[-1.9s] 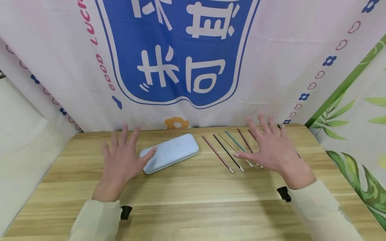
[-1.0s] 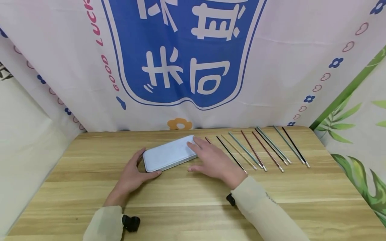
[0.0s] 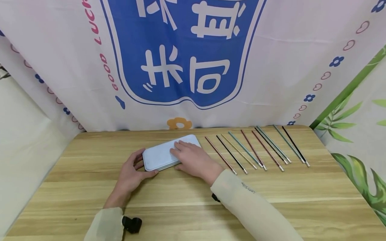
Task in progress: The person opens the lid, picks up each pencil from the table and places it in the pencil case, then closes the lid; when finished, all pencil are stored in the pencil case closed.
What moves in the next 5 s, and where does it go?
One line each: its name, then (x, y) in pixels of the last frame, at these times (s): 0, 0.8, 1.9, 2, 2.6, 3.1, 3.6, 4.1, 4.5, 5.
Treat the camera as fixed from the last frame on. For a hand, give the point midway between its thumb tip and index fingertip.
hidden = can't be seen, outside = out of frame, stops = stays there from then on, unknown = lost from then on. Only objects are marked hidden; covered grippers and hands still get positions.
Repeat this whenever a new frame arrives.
light blue pencil case: (172, 153) (172, 153) (171, 153) (172, 153) (169, 146) stops
right hand: (169, 159) (164, 154) (185, 145) (185, 141) (186, 134) (192, 137) (242, 148) (287, 154) (301, 157) (300, 157)

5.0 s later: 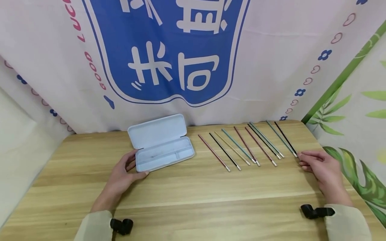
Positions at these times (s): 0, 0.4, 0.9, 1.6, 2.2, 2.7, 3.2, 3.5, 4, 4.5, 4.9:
black pencil: (288, 141) (288, 141) (288, 141) (287, 141) (289, 141) (288, 142) (288, 140) (288, 141) (289, 140) (286, 127) (255, 124)
right hand: (292, 152) (292, 153) (291, 154) (288, 154) (289, 155) (291, 156) (291, 156) (291, 157) (294, 156) (292, 147) (267, 141)

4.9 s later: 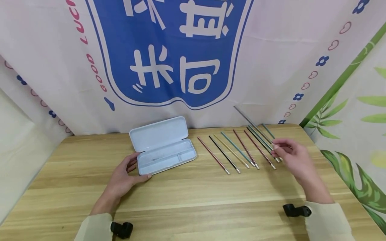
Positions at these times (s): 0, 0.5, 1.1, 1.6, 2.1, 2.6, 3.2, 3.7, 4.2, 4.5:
black pencil: (255, 127) (194, 139) (168, 151) (165, 157) (164, 157) (164, 157) hidden hidden hidden hidden
right hand: (267, 144) (216, 142) (188, 144) (181, 147) (181, 148) (180, 149) (179, 148) (210, 147) (242, 152) (265, 151)

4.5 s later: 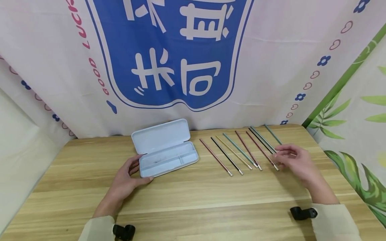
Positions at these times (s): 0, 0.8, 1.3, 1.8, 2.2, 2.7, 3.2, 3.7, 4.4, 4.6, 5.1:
teal pencil: (279, 141) (279, 141) (280, 143) (279, 142) (279, 142) (279, 140) (279, 132) (267, 130) (214, 137) (200, 141) (174, 152)
right hand: (268, 152) (287, 154) (285, 156) (284, 156) (285, 156) (285, 155) (286, 149) (275, 147) (230, 143) (217, 143) (192, 145)

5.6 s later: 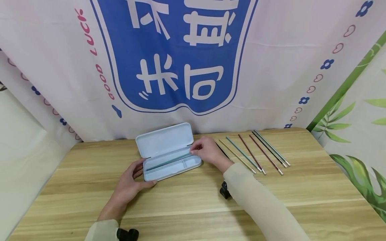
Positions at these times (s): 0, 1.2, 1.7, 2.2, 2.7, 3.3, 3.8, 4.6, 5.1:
right hand: (186, 152) (186, 151) (216, 152) (251, 160) (276, 162) (284, 162) (281, 161) (279, 163) (279, 165)

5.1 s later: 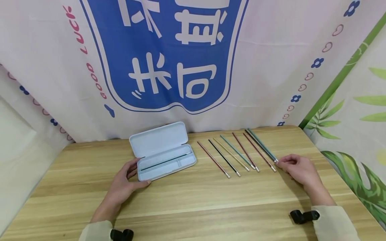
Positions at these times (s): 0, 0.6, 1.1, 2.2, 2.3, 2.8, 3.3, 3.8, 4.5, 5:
teal pencil: (263, 145) (264, 144) (264, 142) (260, 136) (255, 135) (216, 140) (182, 149) (167, 157) (165, 159) (164, 159)
right hand: (272, 162) (273, 162) (275, 159) (273, 152) (270, 151) (238, 142) (202, 143) (185, 146) (182, 150) (182, 150)

